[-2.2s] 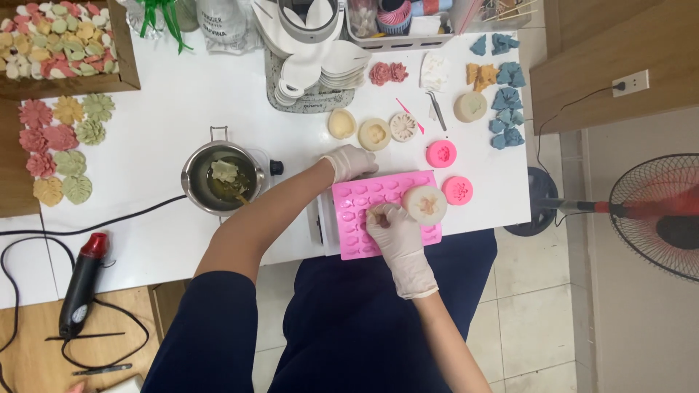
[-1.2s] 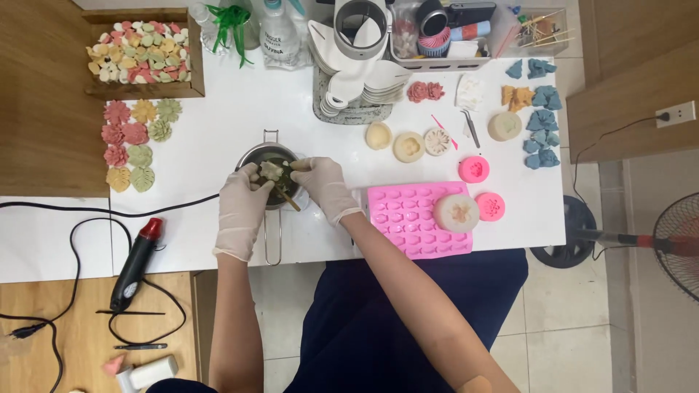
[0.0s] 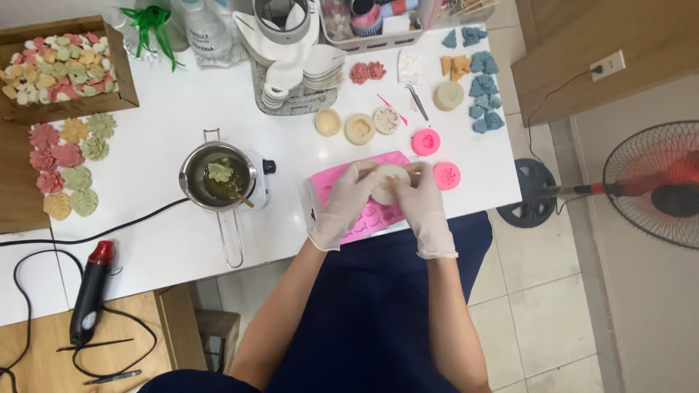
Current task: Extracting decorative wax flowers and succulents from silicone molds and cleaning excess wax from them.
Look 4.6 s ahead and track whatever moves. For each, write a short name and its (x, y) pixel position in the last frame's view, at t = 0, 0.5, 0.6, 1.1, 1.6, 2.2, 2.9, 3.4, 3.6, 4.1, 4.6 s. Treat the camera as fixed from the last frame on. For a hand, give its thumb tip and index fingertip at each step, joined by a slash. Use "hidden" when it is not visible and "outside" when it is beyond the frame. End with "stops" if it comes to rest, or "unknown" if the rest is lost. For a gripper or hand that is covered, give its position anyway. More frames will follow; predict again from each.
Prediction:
round translucent silicone flower mold: (388, 183) (438, 155) (431, 152) (248, 144) (202, 161) (208, 166) (209, 166) (180, 166) (181, 164) (207, 168) (238, 160)
left hand: (377, 174)/(376, 163) (377, 162)/(374, 153) (380, 166)/(380, 151) (209, 162)/(207, 142) (233, 170)/(197, 139) (246, 180)/(197, 143) (234, 173)/(198, 157) (130, 154)/(182, 134) (135, 155)/(182, 130) (205, 166)/(189, 143) (219, 162)/(233, 152)
right hand: (396, 174)/(404, 163) (456, 151)/(439, 139) (449, 153)/(422, 135) (248, 134)/(238, 128) (191, 177)/(179, 143) (212, 173)/(192, 143) (209, 165)/(195, 143) (212, 161)/(206, 153) (204, 161)/(196, 147) (223, 162)/(224, 138) (255, 166)/(253, 151)

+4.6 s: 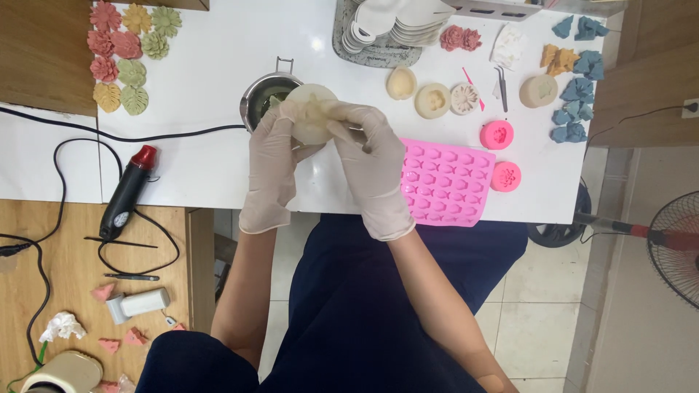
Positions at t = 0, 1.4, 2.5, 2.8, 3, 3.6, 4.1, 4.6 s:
round translucent silicone flower mold: (310, 114) (222, 130) (441, 204) (456, 199) stops
left hand: (287, 109)/(302, 101) (198, 117)/(205, 130) (432, 185)/(434, 162) (496, 277)/(493, 228) (495, 237)/(490, 209) (496, 187)/(497, 191) (387, 44)/(404, 11) (370, 65)/(405, 43)
right hand: (330, 127)/(334, 111) (257, 111)/(262, 100) (622, 175)/(561, 98) (606, 153)/(586, 92) (603, 158)/(584, 98) (626, 163)/(596, 108) (344, 200)/(353, 193) (336, 235)/(345, 233)

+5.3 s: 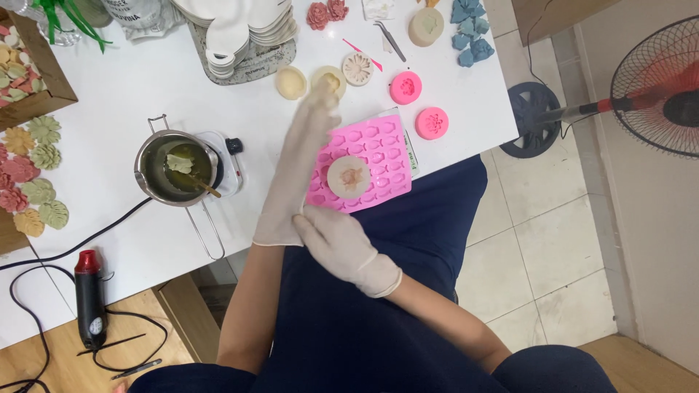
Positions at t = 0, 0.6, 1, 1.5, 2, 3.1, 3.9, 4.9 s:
round translucent silicone flower mold: (348, 177) (328, 168) (208, 172) (157, 183) (128, 190) (170, 167) (158, 165) (90, 187)
left hand: (319, 114)/(322, 82) (329, 167)/(311, 145) (212, 158)/(213, 148) (150, 171)/(181, 173) (115, 180)/(144, 182) (162, 151)/(162, 155) (149, 151)/(138, 151) (83, 172)/(80, 171)
right hand: (301, 219)/(310, 225) (343, 172)/(355, 152) (237, 178)/(228, 165) (193, 183)/(195, 168) (170, 189)/(174, 177) (198, 166)/(199, 158) (181, 161)/(186, 153) (164, 150)/(167, 146)

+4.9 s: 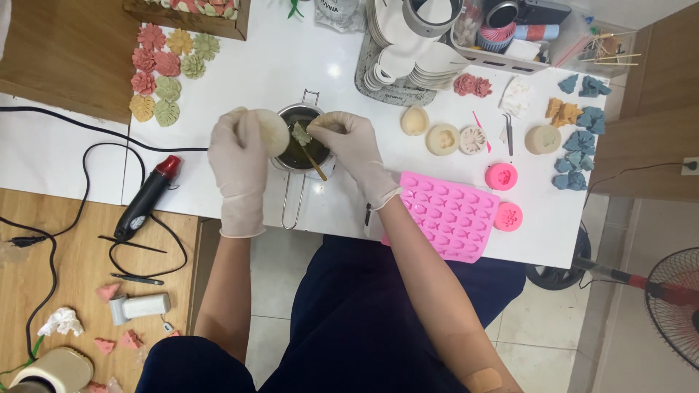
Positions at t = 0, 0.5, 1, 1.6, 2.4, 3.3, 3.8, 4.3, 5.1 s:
round translucent silicone flower mold: (268, 133) (240, 126) (273, 123) (296, 127) (288, 132) (292, 141) (243, 132) (252, 147) (302, 134)
left hand: (252, 115)/(245, 112) (216, 123)/(218, 117) (254, 119)/(261, 114) (273, 119)/(285, 115) (271, 129)/(276, 126) (287, 135)/(281, 128) (222, 140)/(224, 126) (221, 136)/(240, 131) (276, 121)/(286, 127)
right hand: (312, 129)/(311, 126) (310, 136)/(301, 126) (289, 128)/(288, 114) (296, 133)/(301, 119) (283, 134)/(281, 123) (293, 149)/(296, 134) (310, 134)/(309, 123) (308, 134)/(312, 128) (299, 142)/(300, 127)

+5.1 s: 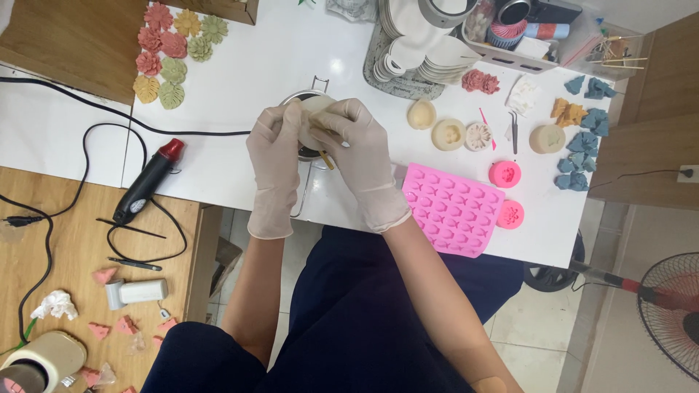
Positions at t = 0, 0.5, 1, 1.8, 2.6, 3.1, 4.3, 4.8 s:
round translucent silicone flower mold: (317, 122) (316, 136) (271, 130) (275, 119) (309, 130) (309, 149) (309, 120) (319, 127)
left hand: (291, 108)/(300, 114) (301, 119)/(308, 123) (250, 134)/(261, 115) (251, 121)/(249, 98) (294, 115)/(286, 116) (300, 124)/(282, 122) (301, 131)/(304, 113) (296, 119)/(311, 118)
right hand: (314, 130)/(316, 115) (323, 144)/(324, 129) (322, 121)/(322, 114) (315, 107)/(312, 94) (321, 141)/(316, 128) (316, 157)/(316, 150) (313, 130)/(320, 105) (324, 138)/(330, 120)

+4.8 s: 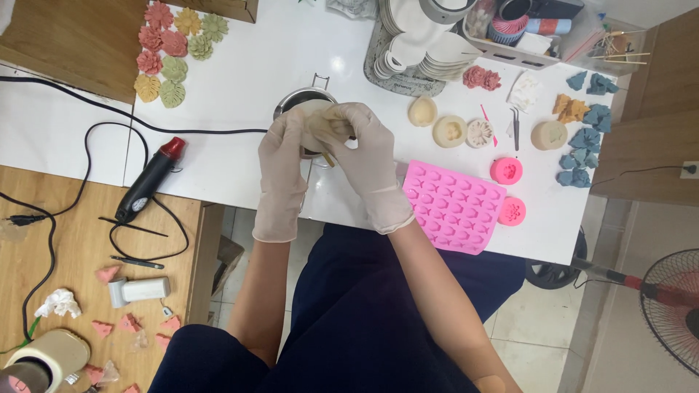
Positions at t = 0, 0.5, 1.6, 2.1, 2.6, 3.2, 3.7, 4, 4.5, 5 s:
round translucent silicone flower mold: (318, 124) (318, 127) (278, 116) (311, 116) (307, 123) (295, 118) (320, 134) (422, 174) (525, 247) (515, 205)
pink rectangular silicone mold tray: (450, 207) (450, 207) (450, 207) (450, 207) (450, 207) (450, 207) (450, 207) (450, 207) (433, 239) (416, 230)
left hand: (294, 117)/(310, 115) (298, 118)/(307, 109) (260, 115)/(253, 109) (288, 120)/(285, 89) (297, 125)/(298, 115) (290, 116)/(283, 109) (314, 150)/(314, 118) (408, 192)/(404, 128) (424, 206)/(420, 183) (404, 191)/(391, 184)
right hand: (323, 135)/(329, 117) (323, 142)/(329, 120) (328, 120)/(325, 105) (347, 88)/(327, 101) (302, 136)/(303, 109) (294, 131)/(292, 104) (332, 136)/(320, 111) (417, 188)/(424, 139) (527, 237)/(533, 241) (518, 185)/(556, 186)

